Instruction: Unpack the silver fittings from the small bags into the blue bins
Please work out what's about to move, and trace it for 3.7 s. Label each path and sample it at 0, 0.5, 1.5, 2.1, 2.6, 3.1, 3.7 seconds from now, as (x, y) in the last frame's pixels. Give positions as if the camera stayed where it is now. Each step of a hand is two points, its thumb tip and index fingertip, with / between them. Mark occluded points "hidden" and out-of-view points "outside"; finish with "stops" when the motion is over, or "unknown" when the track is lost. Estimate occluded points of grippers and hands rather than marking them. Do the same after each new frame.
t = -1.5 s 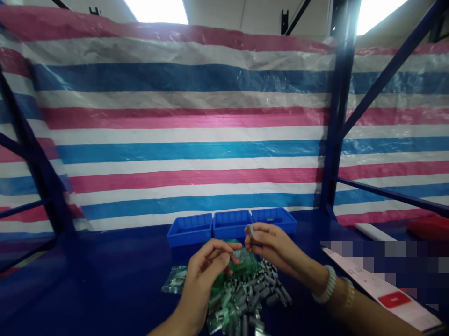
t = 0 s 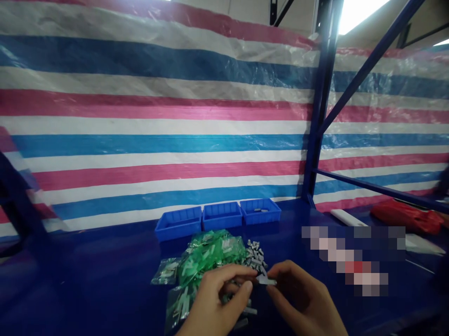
silver cylindrical fitting: (267, 281) (259, 272) hidden hidden hidden hidden hidden
left hand: (254, 285)/(261, 279) (252, 289)/(256, 269) (230, 253)/(235, 249) (253, 297)/(257, 274) (246, 317)/(256, 275) (251, 320)/(271, 280) (239, 284)/(247, 257)
right hand: (267, 285)/(268, 282) (259, 283)/(258, 275) (271, 280)/(260, 276) (275, 277)/(271, 274) (263, 285)/(260, 274) unknown

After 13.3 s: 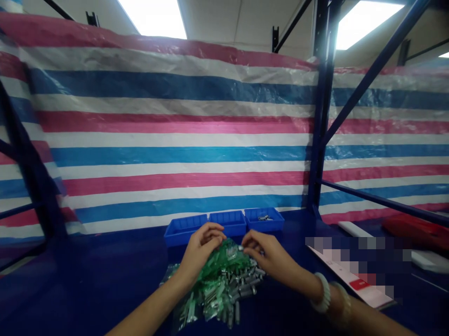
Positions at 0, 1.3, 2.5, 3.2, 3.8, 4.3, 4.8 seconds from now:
silver cylindrical fitting: (241, 248) (260, 209) hidden hidden hidden hidden hidden
silver cylindrical fitting: hidden hidden (244, 273) (236, 253) (243, 234) hidden hidden
left hand: (224, 239)/(226, 232) (219, 271)/(221, 232) (227, 264)/(228, 247) (236, 293)/(247, 261) (221, 294)/(241, 242) (221, 288)/(241, 248) (220, 290)/(245, 258)
right hand: (247, 251)/(242, 249) (258, 211)/(261, 209) (248, 280)/(245, 274) (243, 258)/(234, 253) (245, 236)/(244, 233) (260, 251)/(260, 252) (267, 276)/(265, 272)

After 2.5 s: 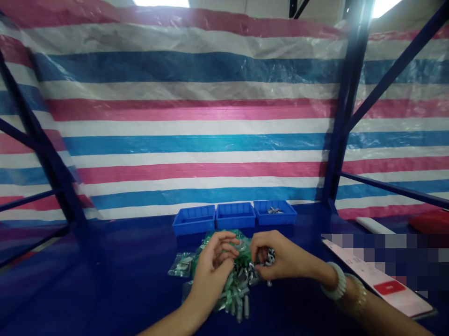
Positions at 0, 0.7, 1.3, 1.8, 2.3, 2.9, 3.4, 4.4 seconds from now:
silver cylindrical fitting: (253, 266) (245, 246) (252, 226) hidden hidden hidden hidden hidden
silver cylindrical fitting: hidden hidden hidden hidden hidden (267, 246) (252, 254) hidden
left hand: (235, 257)/(236, 239) (245, 287)/(257, 255) (229, 286)/(250, 235) (229, 280)/(250, 241) (227, 282)/(254, 252) (236, 286)/(256, 256) (245, 299)/(253, 252) (233, 288)/(247, 244)
right hand: (257, 273)/(254, 267) (252, 252)/(243, 246) (254, 229)/(254, 225) (270, 243)/(269, 244) (277, 269)/(275, 266) (271, 251)/(269, 246) (250, 260)/(251, 256) (271, 254)/(262, 247)

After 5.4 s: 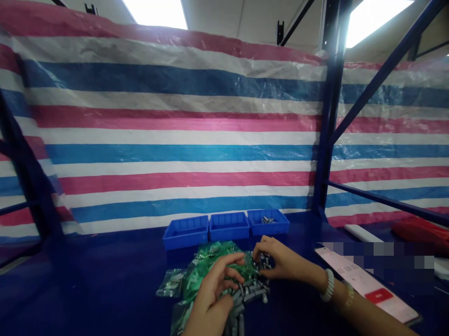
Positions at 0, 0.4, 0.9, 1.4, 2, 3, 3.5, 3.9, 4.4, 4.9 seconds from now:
silver cylindrical fitting: hidden hidden hidden hidden hidden hidden (247, 257) (240, 278) (250, 235) hidden
left hand: (227, 308)/(246, 259) (228, 305)/(246, 262) (238, 323)/(254, 268) (241, 310)/(247, 254) (244, 317)/(255, 261) (226, 282)/(233, 248) (234, 292)/(241, 261) (237, 319)/(252, 275) (228, 293)/(238, 250) (226, 273)/(233, 247)
right hand: (263, 272)/(256, 263) (267, 258)/(254, 257) (256, 271)/(250, 269) (259, 256)/(263, 245) (252, 263)/(253, 251) (256, 277)/(252, 287) (253, 261)/(251, 255) (244, 283)/(239, 282) (253, 241)/(253, 237) (259, 275)/(257, 279)

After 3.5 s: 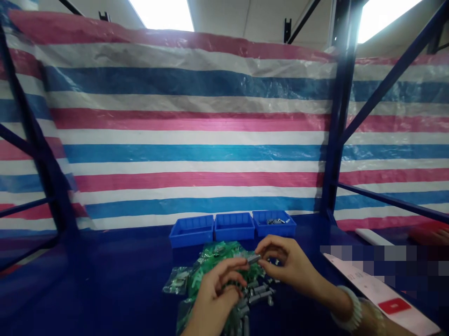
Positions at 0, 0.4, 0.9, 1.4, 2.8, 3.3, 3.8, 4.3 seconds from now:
silver cylindrical fitting: (253, 259) (246, 279) (256, 236) hidden hidden hidden hidden hidden
left hand: (240, 293)/(247, 262) (243, 320)/(258, 276) (234, 294)/(244, 251) (232, 273)/(239, 248) (248, 329)/(263, 274) (236, 306)/(248, 254) (238, 302)/(247, 259) (228, 279)/(236, 247)
right hand: (259, 262)/(257, 256) (250, 285)/(245, 283) (259, 242)/(260, 238) (265, 277)/(263, 281) (263, 282)/(251, 285) (260, 278)/(259, 271) (252, 270)/(250, 272) (268, 215)/(267, 209)

